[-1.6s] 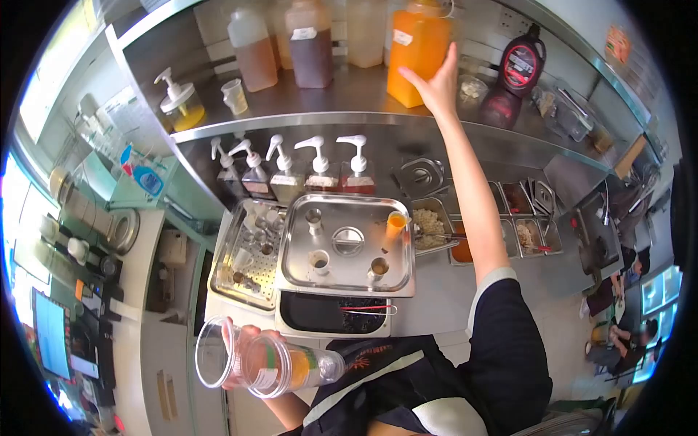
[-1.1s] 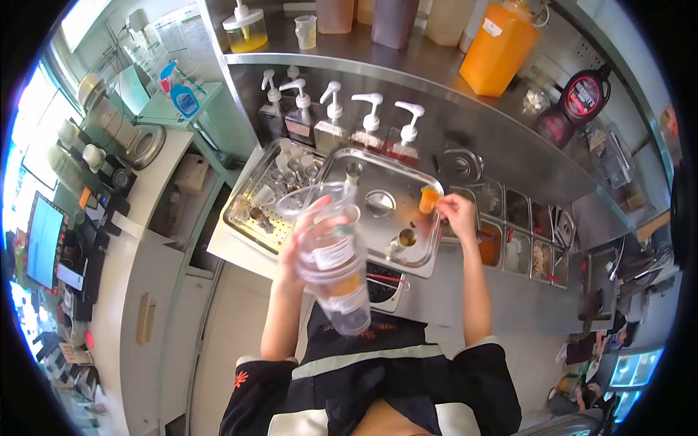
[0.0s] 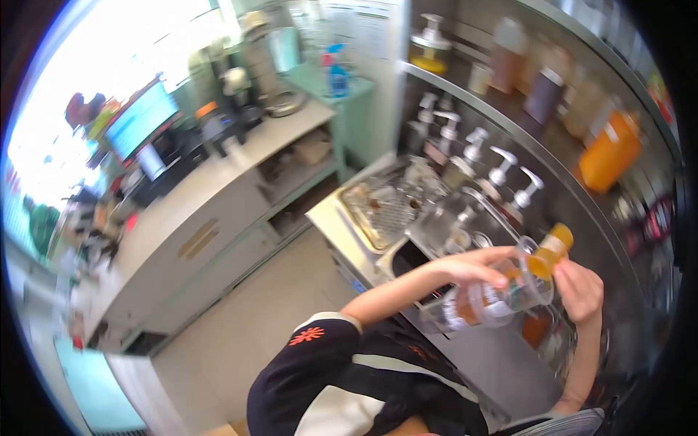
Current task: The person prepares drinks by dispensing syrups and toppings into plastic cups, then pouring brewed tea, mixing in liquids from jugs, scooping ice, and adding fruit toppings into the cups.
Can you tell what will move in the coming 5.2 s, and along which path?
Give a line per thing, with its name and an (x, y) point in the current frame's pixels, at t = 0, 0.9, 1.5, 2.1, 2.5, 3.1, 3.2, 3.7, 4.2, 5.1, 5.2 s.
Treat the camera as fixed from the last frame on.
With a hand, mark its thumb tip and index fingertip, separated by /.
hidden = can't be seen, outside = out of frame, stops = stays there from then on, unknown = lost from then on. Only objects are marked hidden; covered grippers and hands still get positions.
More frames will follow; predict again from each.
small orange measuring cup: (550, 251) (507, 258) (507, 258) (507, 258) (507, 258) (507, 258) (507, 258) (507, 258) (507, 258) hidden hidden
clear plastic cup with orange syrup: (480, 302) outside hidden hidden hidden hidden hidden hidden hidden hidden hidden
clear labeled plastic cup: (515, 283) (424, 411) outside outside outside (453, 431) (448, 403) (386, 167) (328, 123) (146, 343) (140, 355)
clear labeled plastic cup: hidden hidden outside outside outside (455, 428) (450, 407) (398, 209) (343, 162) (156, 359) (151, 369)
left hand: (505, 285)/(530, 257) outside unknown
right hand: (567, 272)/(564, 268) (471, 428)/(432, 407) outside outside outside (484, 435)/(443, 416) (474, 420)/(443, 394) (413, 244)/(422, 205) (378, 198)/(383, 172) (246, 315)/(254, 305) (212, 323)/(222, 316)

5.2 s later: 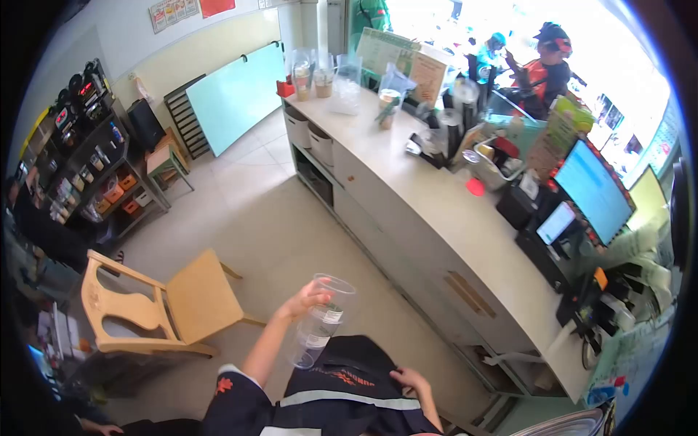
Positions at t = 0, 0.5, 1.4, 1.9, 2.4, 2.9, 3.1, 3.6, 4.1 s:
clear labeled plastic cup: (326, 310) (272, 231) (273, 202) (294, 205) (295, 209) (295, 211) (295, 209) (294, 201) (284, 182)
clear labeled plastic cup: (313, 338) (291, 239) (278, 206) (295, 214) (294, 219) (294, 221) (294, 219) (295, 211) (287, 192)
left hand: (327, 297)/(328, 280) (251, 227)/(269, 223) (261, 194)/(279, 203) (285, 196)/(299, 204) (287, 198)/(300, 209) (288, 200)/(300, 213) (288, 198)/(300, 211) (287, 189)/(298, 201) (278, 172)/(287, 180)
right hand: (390, 375)/(396, 373) (362, 220)/(363, 216) (324, 129)/(325, 124) (344, 117)/(356, 111) (379, 110)/(397, 117) (382, 111)/(395, 114) (384, 111)/(396, 113) (397, 88)/(417, 100) (402, 85)/(411, 89)

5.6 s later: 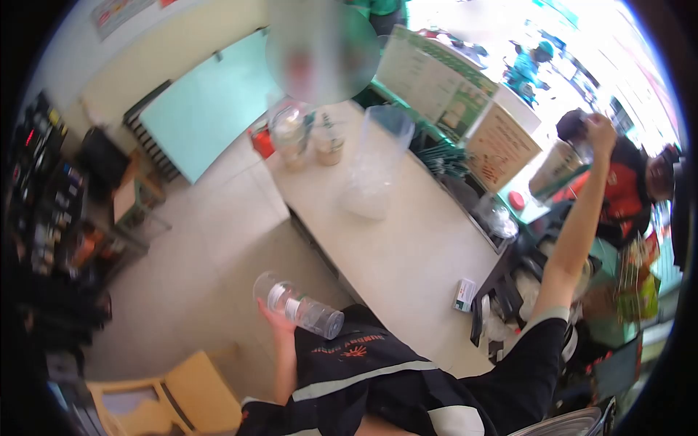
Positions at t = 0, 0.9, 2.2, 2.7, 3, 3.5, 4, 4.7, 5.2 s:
clear labeled plastic cup: (286, 299) (383, 431) hidden hidden hidden hidden hidden hidden hidden
clear labeled plastic cup: (315, 316) outside hidden hidden hidden hidden hidden hidden hidden
left hand: (257, 298)/(284, 288) (353, 430)/(412, 394) unknown

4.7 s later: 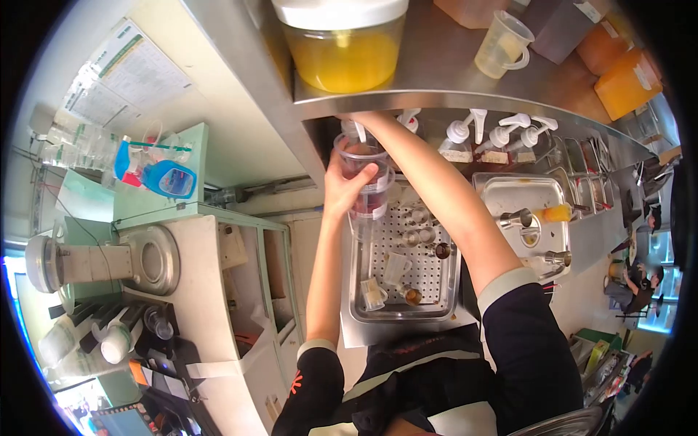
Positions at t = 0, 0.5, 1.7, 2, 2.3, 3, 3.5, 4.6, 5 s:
clear labeled plastic cup: (363, 169) (365, 167) (612, 329) (622, 288) (615, 273) (603, 245) (591, 226) (630, 221) (625, 256)
clear labeled plastic cup: (369, 207) (368, 202) (531, 321) (620, 294) (625, 276) (620, 250) (589, 241) (607, 259) (626, 229)
red-handled topping spoon: hidden hidden hidden hidden (565, 181) (578, 205) (598, 203) (578, 189) (578, 189)
left hand: (373, 166)/(347, 140) (377, 173)/(343, 143) (595, 407)/(593, 151) (645, 316)/(655, 224) (644, 283)/(635, 232) (625, 257)/(613, 223) (601, 219)/(590, 207) (654, 232)/(639, 195) (654, 269)/(646, 242)

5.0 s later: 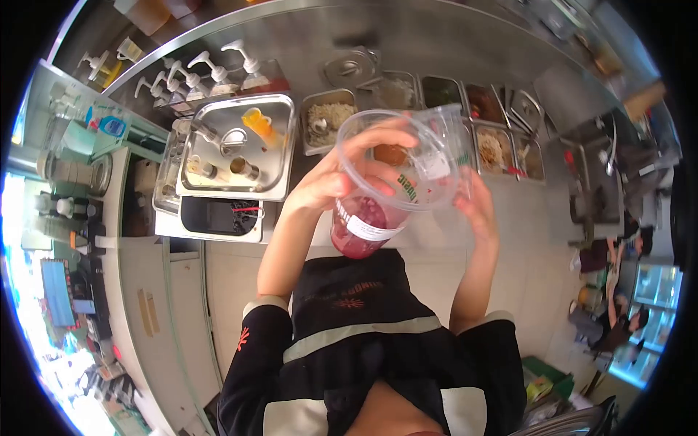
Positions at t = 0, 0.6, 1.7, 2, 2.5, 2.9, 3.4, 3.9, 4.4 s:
clear labeled plastic cup: (382, 185) (414, 375) outside hidden hidden hidden hidden hidden hidden
clear labeled plastic cup: (440, 153) (437, 425) outside (229, 422) (140, 262) (162, 126) (192, 84) (191, 85) (117, 172)
left hand: (338, 178)/(407, 138) outside/(443, 396) outside (218, 409)/(228, 418) (154, 291)/(140, 248) (165, 146)/(151, 124) (196, 101)/(181, 82) (193, 102)/(179, 83) (121, 182)/(117, 173)
right hand: (458, 195)/(460, 162) outside outside (346, 411)/(367, 399) (143, 274)/(144, 269) (190, 63)/(199, 57) (216, 63)/(221, 64) (218, 61)/(220, 61) (142, 125)/(139, 125)

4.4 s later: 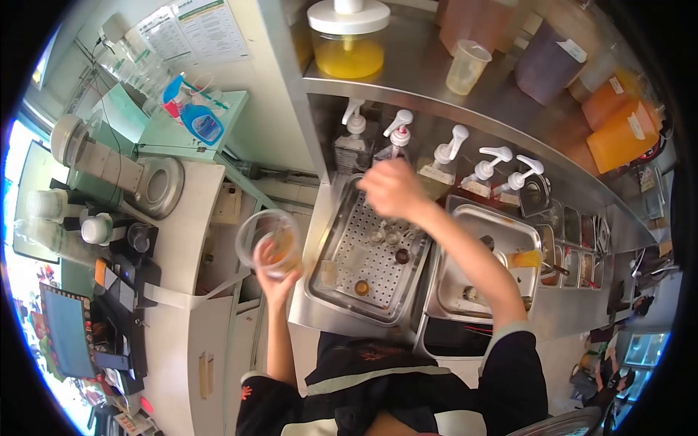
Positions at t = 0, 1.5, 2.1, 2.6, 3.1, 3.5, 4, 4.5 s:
clear labeled plastic cup: (273, 244) (348, 153) (345, 153) (319, 87) (321, 81) outside outside outside
left hand: (299, 273)/(263, 240) (359, 177)/(326, 156) (358, 177)/(326, 157) (336, 134)/(301, 86) (338, 119)/(307, 66) outside unknown
right hand: (374, 192)/(368, 190) (343, 105)/(341, 95) (340, 105)/(347, 94) outside outside (622, 142)/(645, 169) (617, 117)/(637, 125) unknown

